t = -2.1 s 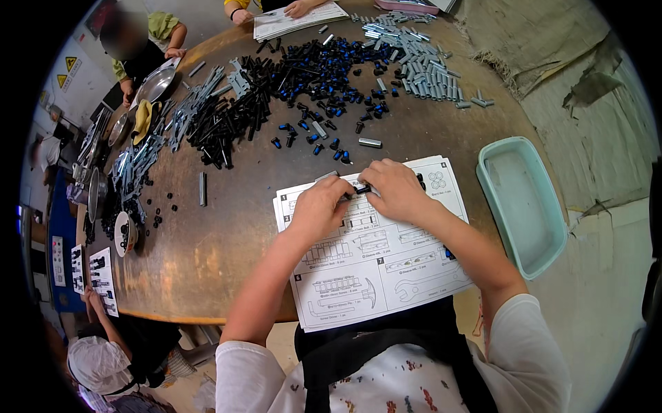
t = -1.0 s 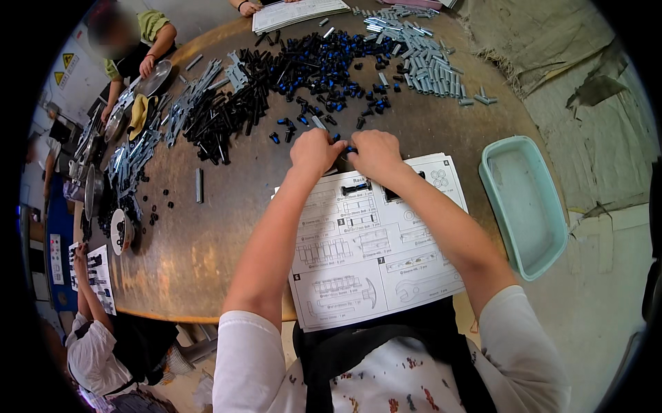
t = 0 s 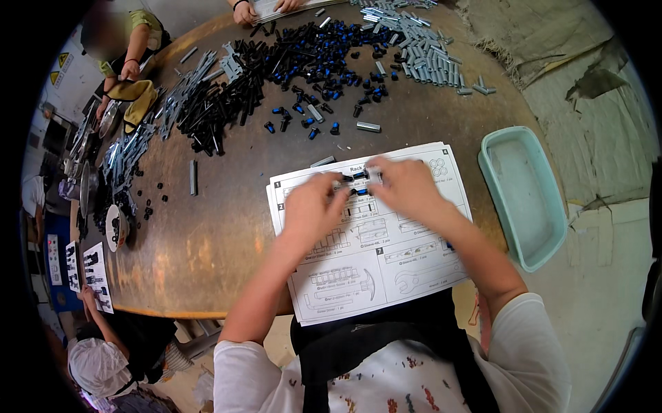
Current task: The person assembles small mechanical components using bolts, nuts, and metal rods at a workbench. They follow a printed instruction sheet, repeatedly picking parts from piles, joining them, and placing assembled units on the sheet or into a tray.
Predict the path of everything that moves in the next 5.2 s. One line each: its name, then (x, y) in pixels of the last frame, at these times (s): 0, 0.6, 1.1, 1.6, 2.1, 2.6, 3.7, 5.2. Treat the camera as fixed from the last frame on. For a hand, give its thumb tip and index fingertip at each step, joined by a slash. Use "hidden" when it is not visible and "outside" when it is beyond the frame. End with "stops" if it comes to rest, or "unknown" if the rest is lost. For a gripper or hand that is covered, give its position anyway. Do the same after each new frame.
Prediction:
silver metal sleeve: (368, 127) (395, 145) (439, 216) (439, 220) stops
silver metal sleeve: (323, 162) (325, 158) (395, 188) (412, 225) stops
silver metal sleeve: (316, 114) (316, 114) (316, 114) (316, 114) (308, 114) (423, 248) stops
left hand: (342, 192)/(339, 181) (318, 161)/(315, 158) (390, 195)/(390, 182) (336, 150)/(342, 138) (304, 119)/(303, 109) (416, 257)/(413, 249) (336, 179)/(339, 170) (317, 132)/(305, 129)
right hand: (374, 182)/(374, 174) (407, 149)/(408, 141) (450, 217)/(448, 209) (447, 197)/(443, 185) (436, 201)/(430, 194) (450, 214)/(444, 206) (365, 177)/(365, 172) (394, 89)/(404, 85)

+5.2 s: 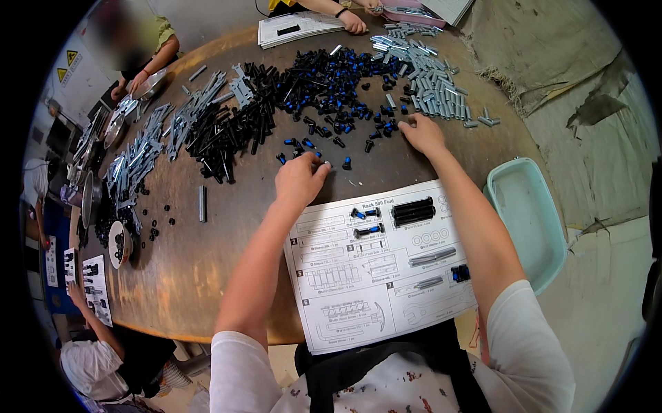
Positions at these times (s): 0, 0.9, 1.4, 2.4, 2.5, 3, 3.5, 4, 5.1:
short blue-tipped black bolt: (358, 214) (353, 208) (370, 232) (319, 186) (319, 186) hidden hidden hidden hidden
short blue-tipped black bolt: hidden hidden hidden (327, 178) (327, 178) (358, 213) stops
short blue-tipped black bolt: hidden hidden hidden hidden hidden hidden hidden (315, 169) (346, 274)
short blue-tipped black bolt: hidden hidden hidden hidden hidden hidden hidden (323, 164) (351, 276)
left hand: (327, 166)/(315, 162) (351, 215)/(350, 208) (378, 245)/(373, 237) (314, 185)/(304, 183) (320, 184)/(309, 182) (354, 218)/(352, 210) (355, 218)/(353, 213) (323, 172)/(312, 171) (333, 248)/(335, 240)
right hand: (401, 124)/(411, 118) (375, 214)/(372, 205) (385, 238)/(380, 234) (452, 345)/(446, 343) (453, 346)/(447, 344) (387, 215)/(386, 209) (371, 215)/(371, 210) (335, 174)/(333, 168) (354, 209)/(357, 206)

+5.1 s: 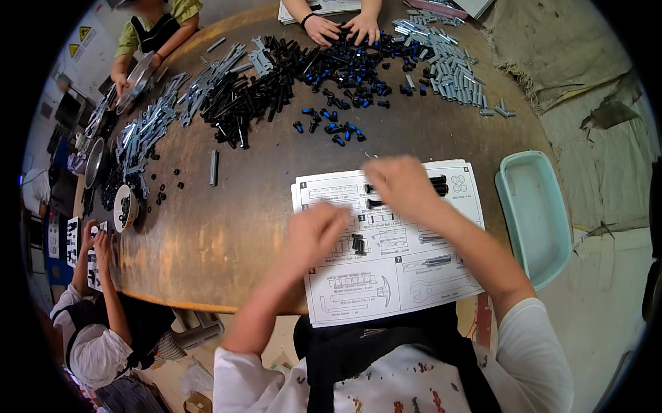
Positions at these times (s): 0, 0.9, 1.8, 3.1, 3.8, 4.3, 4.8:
short blue-tipped black bolt: hidden (343, 223) (343, 245) stops
short blue-tipped black bolt: hidden hidden (333, 132) (300, 158) (307, 242) (324, 252) (322, 251)
short blue-tipped black bolt: hidden hidden (345, 136) (350, 146) (322, 241) (331, 249) (330, 249)
left hand: (343, 217)/(345, 209) (343, 257)/(338, 247) (335, 138)/(328, 132) (301, 167)/(297, 160) (318, 258)/(312, 229) (335, 259)/(332, 237) (338, 261)/(332, 238)
right hand: (367, 179)/(369, 177) (347, 222)/(346, 215) (350, 133)/(345, 127) (355, 151)/(356, 143) (330, 248)/(330, 230) (353, 253)/(351, 238) (352, 256)/(347, 238)

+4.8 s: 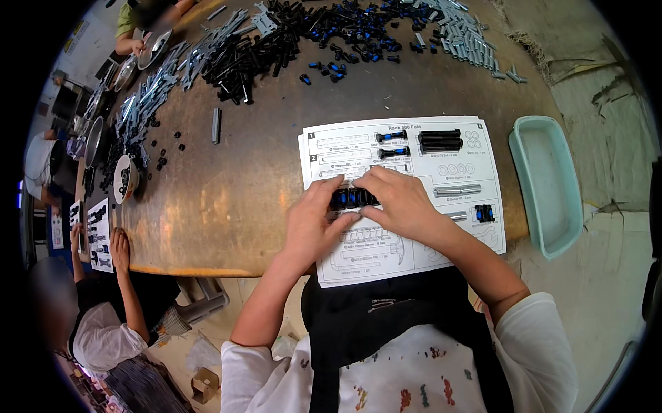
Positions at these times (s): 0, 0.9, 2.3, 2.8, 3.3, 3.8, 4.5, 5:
long silver metal sleeve: hidden (510, 133) (349, 171) stops
silver metal sleeve: hidden hidden hidden (418, 99) (425, 157) (427, 220) stops
bunch of short silver sleeves: hidden hidden hidden hidden hidden (498, 79) (503, 72) (402, 187)
left hand: (351, 213)/(345, 188) (276, 181)/(272, 169) (288, 187)/(294, 187) (286, 185)/(291, 182) (284, 186)/(290, 189) (283, 190)/(290, 193) (290, 185)/(294, 184) (294, 180)/(300, 177)
right hand: (366, 208)/(361, 189) (510, 149)/(514, 150) (431, 41)/(430, 43) (431, 104)/(426, 90) (440, 198)/(437, 185) (500, 80)/(498, 76) (502, 78)/(507, 78) (414, 196)/(412, 181)

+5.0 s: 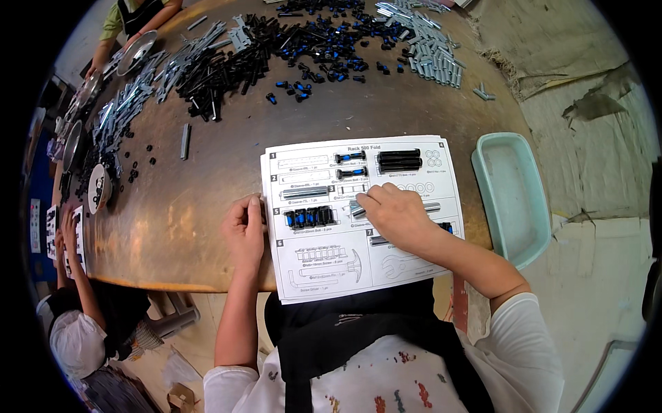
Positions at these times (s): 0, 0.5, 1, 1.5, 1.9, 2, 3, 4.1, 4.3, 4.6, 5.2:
flat silver wrench: hidden hidden (115, 168) (142, 155) (147, 161) (147, 161) (146, 156) (291, 249) (333, 292) (347, 274) (329, 221)
flat silver wrench: hidden hidden hidden hidden hidden hidden (127, 181) (343, 206) (378, 246) (389, 261) (333, 223)
left hand: (254, 202)/(260, 199) (261, 201)/(266, 200) (138, 153)/(131, 159) (138, 150)/(141, 164) (122, 149)/(122, 145) (120, 150)/(121, 147) (142, 160)/(138, 160) (263, 197)/(319, 206) (305, 240)/(360, 250) (331, 254)/(370, 254) (309, 222)/(327, 193)
right hand: (370, 216)/(368, 202) (372, 224)/(365, 199) (386, 221)/(381, 214) (366, 215)/(362, 208) (373, 218)/(366, 210) (377, 223)/(369, 214) (386, 243)/(383, 238) (370, 215)/(358, 194) (389, 267)/(388, 242) (404, 275)/(402, 258) (338, 241)/(339, 225)

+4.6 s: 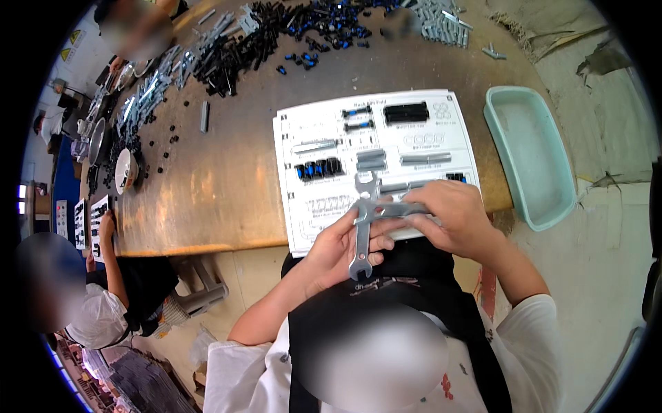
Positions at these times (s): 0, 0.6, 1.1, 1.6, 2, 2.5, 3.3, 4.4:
printed instruction sheet: (376, 169) (376, 169) (376, 169) (376, 169) (378, 171) (384, 167) (239, 220) (172, 229)
flat silver wrench: (363, 225) (343, 171) (434, 220) (420, 219) (428, 216) (434, 218) stops
flat silver wrench: (403, 210) (347, 173) (433, 221) (419, 220) (428, 217) (434, 219) stops
left hand: (345, 201)/(384, 202) (322, 170)/(340, 144) (382, 217)/(382, 207) (404, 233)/(396, 209) (391, 235)/(384, 213) (326, 265)/(334, 270) (227, 285)/(230, 279) (274, 289)/(289, 293)
right hand: (415, 218)/(412, 198) (349, 186)/(350, 169) (448, 221)/(444, 209) (446, 218)/(441, 206) (466, 108)/(460, 99) (467, 107)/(463, 97) (321, 132)/(314, 120) (242, 167)/(231, 153)

